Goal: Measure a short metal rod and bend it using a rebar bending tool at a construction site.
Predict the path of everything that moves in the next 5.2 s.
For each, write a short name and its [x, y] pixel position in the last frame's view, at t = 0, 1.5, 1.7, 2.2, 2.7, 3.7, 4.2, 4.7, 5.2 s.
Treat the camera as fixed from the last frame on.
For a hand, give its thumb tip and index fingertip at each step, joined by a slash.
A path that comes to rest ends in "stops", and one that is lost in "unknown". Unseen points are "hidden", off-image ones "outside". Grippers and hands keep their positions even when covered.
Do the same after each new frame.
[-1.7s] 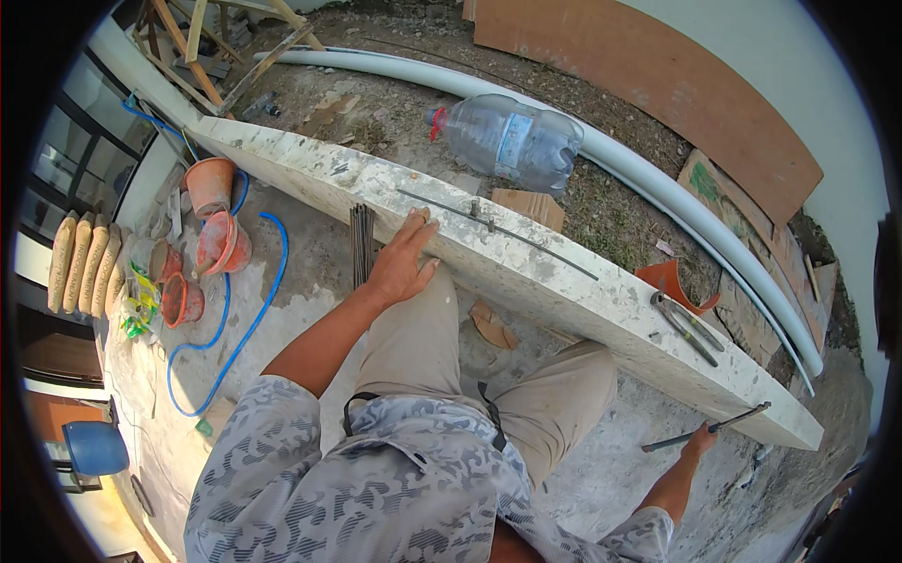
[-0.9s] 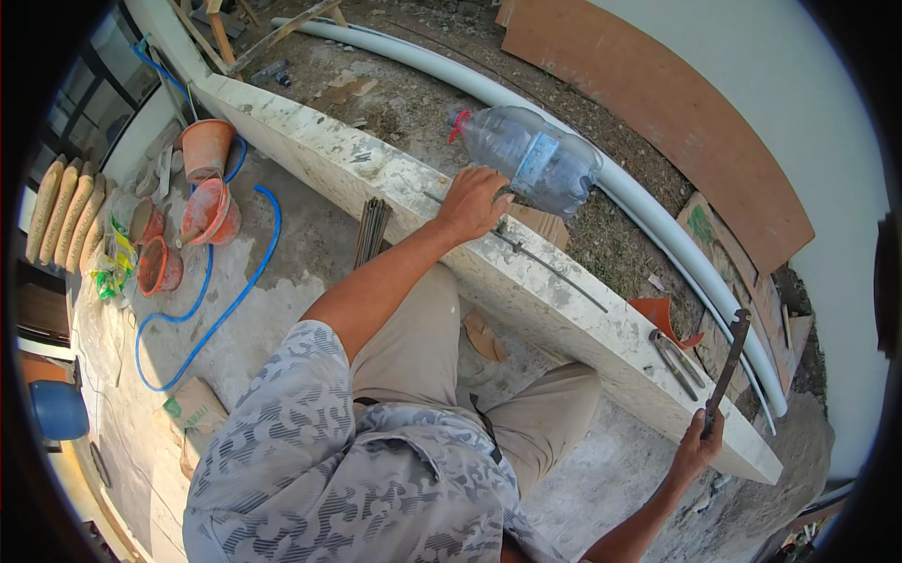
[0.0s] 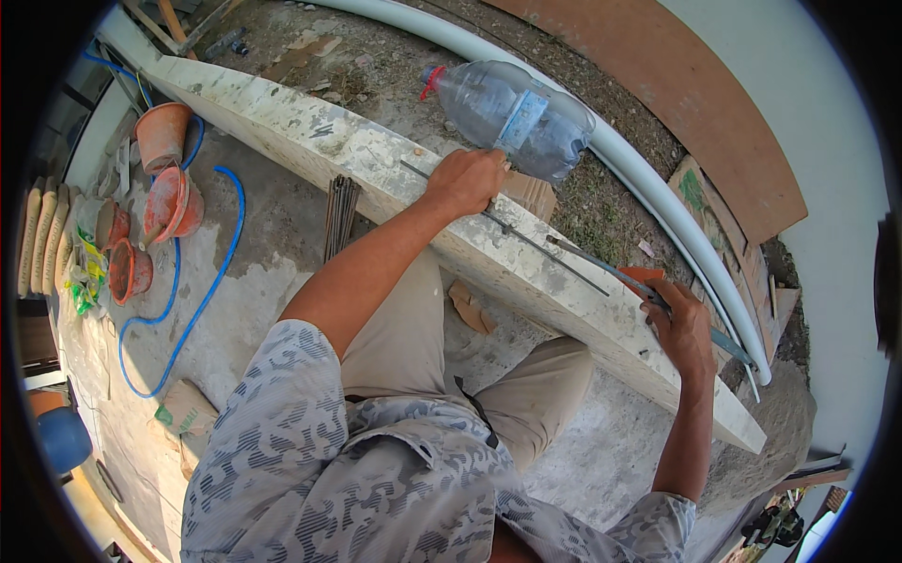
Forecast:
rebar bending tool with blue handle: [655, 298] [625, 214] [621, 192] [592, 161] [590, 164] [612, 210] [616, 305] [572, 353] [581, 345]
right hand: [644, 307]/[652, 284] [632, 233]/[625, 220] [631, 212]/[618, 203] [614, 178]/[598, 170] [615, 181]/[596, 173] [603, 238]/[626, 229] [586, 300]/[610, 310] [551, 328]/[567, 348] [559, 325]/[575, 343]

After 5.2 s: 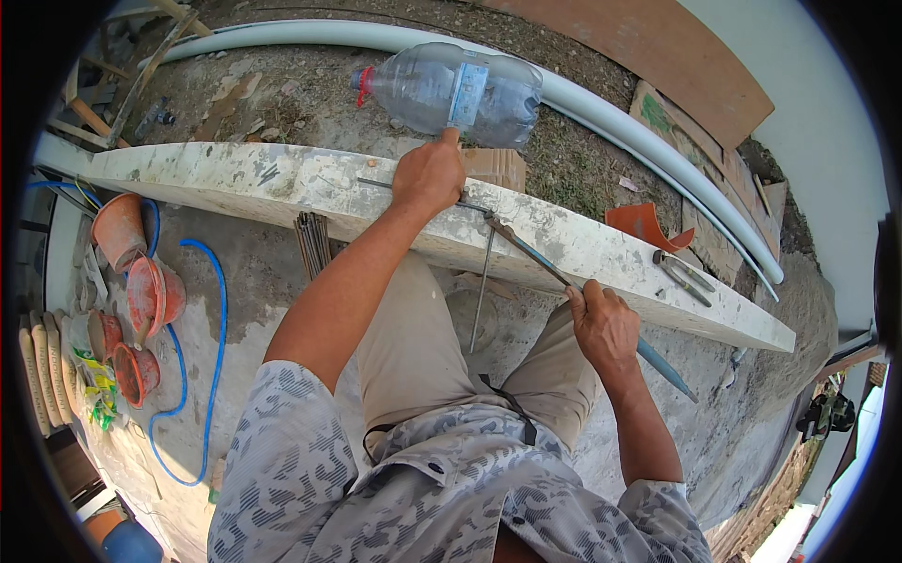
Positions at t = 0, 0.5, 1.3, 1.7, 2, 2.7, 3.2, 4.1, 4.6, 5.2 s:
short thin metal rod: [492, 218] [489, 219] [488, 217] [486, 213] [487, 212] [425, 164] [432, 196] [434, 202] [424, 194] [443, 207]
rebar bending tool with blue handle: [599, 310] [593, 314] [592, 329] [656, 376] [587, 407] [574, 414] [597, 418] stops
left hand: [454, 156]/[447, 142] [443, 176]/[443, 148] [451, 156]/[447, 142] [426, 148]/[429, 140] [416, 198]/[420, 188] [390, 226]/[393, 222] [420, 253]/[418, 252] [416, 255]/[424, 238] [402, 245]/[409, 230] [403, 248]/[389, 224]
right hand: [569, 291]/[590, 304] [565, 298]/[584, 308] [558, 304]/[573, 316] [642, 359]/[638, 364] [582, 394]/[581, 399] [564, 403]/[572, 407] [617, 338]/[634, 330] [563, 400]/[571, 398] [557, 398]/[566, 397] [556, 410]/[568, 404]

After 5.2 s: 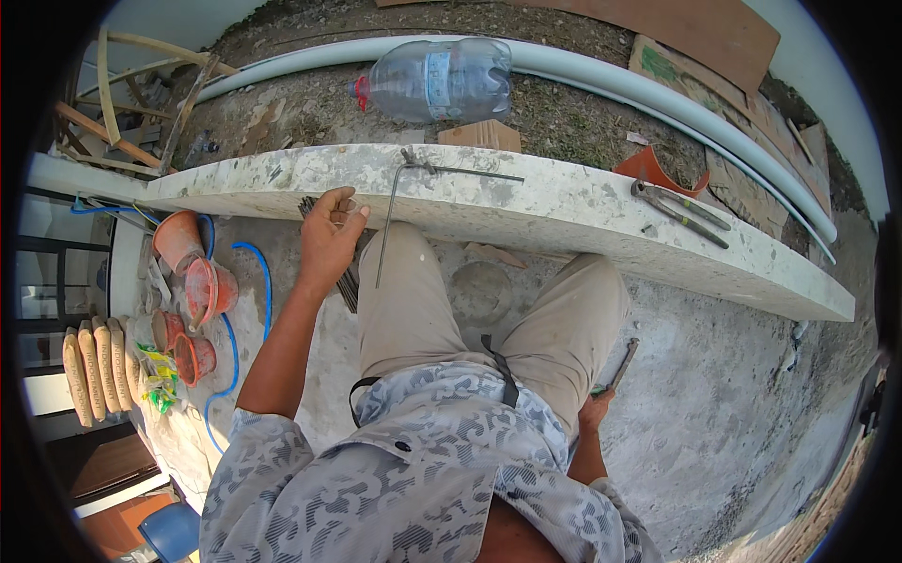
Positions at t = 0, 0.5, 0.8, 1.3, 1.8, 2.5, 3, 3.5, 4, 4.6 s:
short thin metal rod: [399, 172] [399, 172] [399, 172] [399, 175] [413, 176] [419, 177] stops
green tape measure: [598, 393] [569, 334] [503, 306] [571, 262] [573, 212] [593, 201] [578, 199] [583, 186] stops
left hand: [366, 212]/[358, 195] [548, 312]/[547, 307] [492, 298]/[487, 292] [393, 194]/[395, 207] [409, 201]/[404, 204] stops
right hand: [587, 389]/[602, 382] [559, 344]/[577, 294] [486, 317]/[496, 265] [570, 269]/[573, 245] [562, 223]/[567, 203] [584, 210]/[585, 189] [573, 210]/[572, 196] [576, 194]/[576, 184] stops

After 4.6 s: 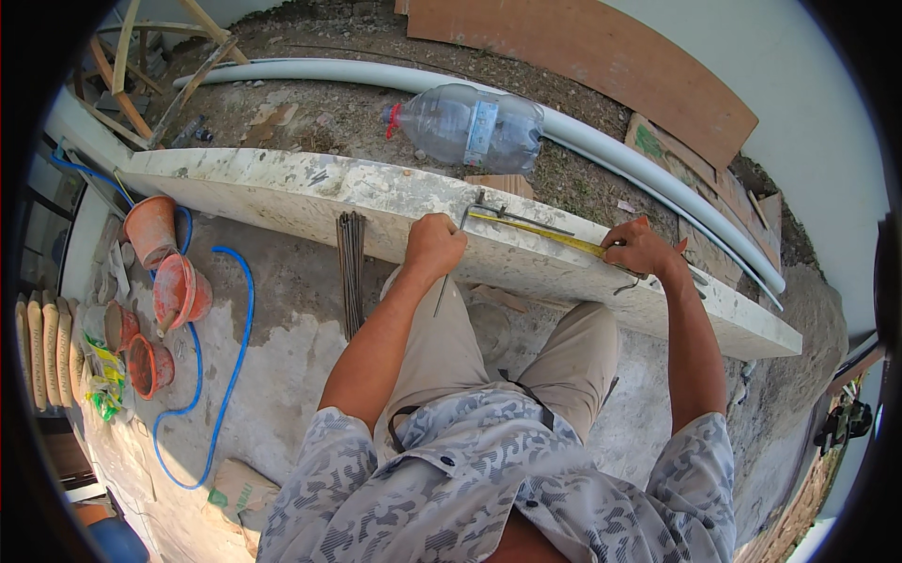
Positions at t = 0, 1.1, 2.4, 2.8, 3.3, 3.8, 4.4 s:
green tape measure: [615, 249] [610, 247] [610, 247] [609, 247] [608, 247] [607, 247] [633, 283]
left hand: [459, 235]/[453, 236] [457, 233]/[451, 216] [458, 235]/[460, 209] stops

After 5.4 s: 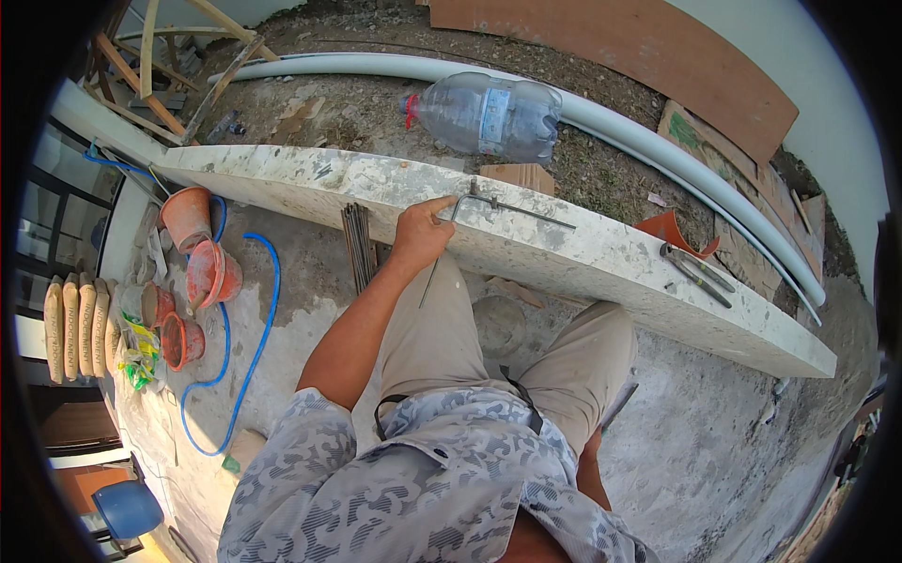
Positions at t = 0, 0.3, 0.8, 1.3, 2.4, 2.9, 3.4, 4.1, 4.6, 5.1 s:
short thin metal rod: [459, 201] [456, 200] [455, 203] [459, 203] [455, 200] [443, 192] [435, 188] [431, 191] [453, 202] [460, 206]
rebar bending tool with blue handle: [613, 414] [613, 414] [613, 414] [613, 414] [613, 414] [613, 414] [610, 435] [647, 431] [746, 259] [599, 144]
left hand: [447, 226]/[448, 199] [447, 223]/[447, 194] [447, 226]/[444, 193] [452, 228]/[448, 194] [446, 226]/[443, 192] [431, 218]/[434, 189] [425, 215]/[427, 185] [427, 220]/[429, 190] [442, 225]/[447, 204] [448, 229]/[456, 205]
right hand: [585, 418]/[592, 411] [610, 397]/[622, 390] [642, 369]/[649, 365] [628, 309]/[634, 303] [557, 274]/[565, 246] [650, 391]/[657, 389] [581, 436]/[590, 439] [610, 435]/[607, 440] [676, 343]/[681, 332] [630, 170]/[620, 160]

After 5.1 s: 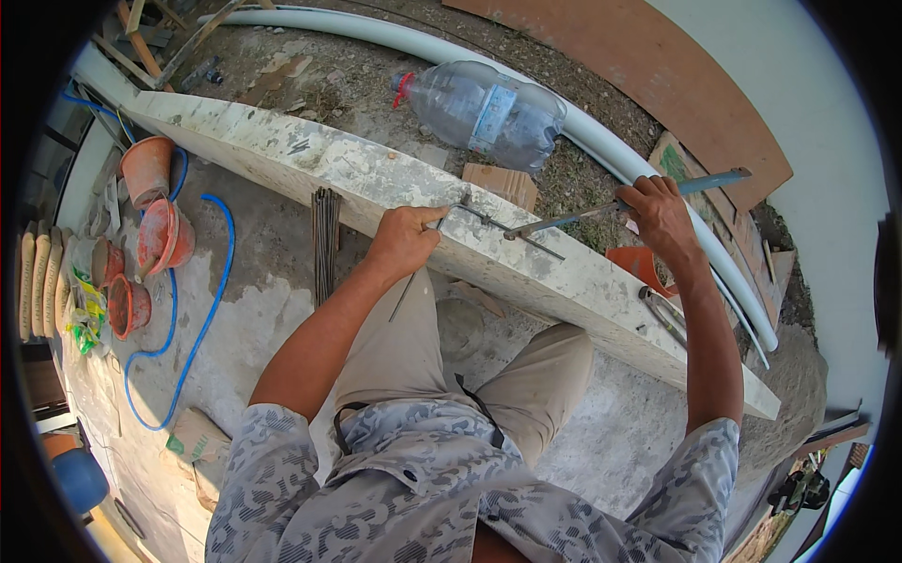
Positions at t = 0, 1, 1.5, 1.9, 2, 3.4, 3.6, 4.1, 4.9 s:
rebar bending tool with blue handle: [634, 201] [566, 152] [574, 156] [589, 190] [594, 201] [607, 268] [599, 283] [577, 324] [573, 330]
right hand: [633, 210]/[626, 199] [591, 173]/[584, 162] [582, 184]/[588, 167] [589, 220]/[607, 207] [591, 228]/[611, 219] [584, 274]/[607, 279] [577, 287]/[600, 297] [553, 312]/[573, 327] [551, 316]/[571, 329]

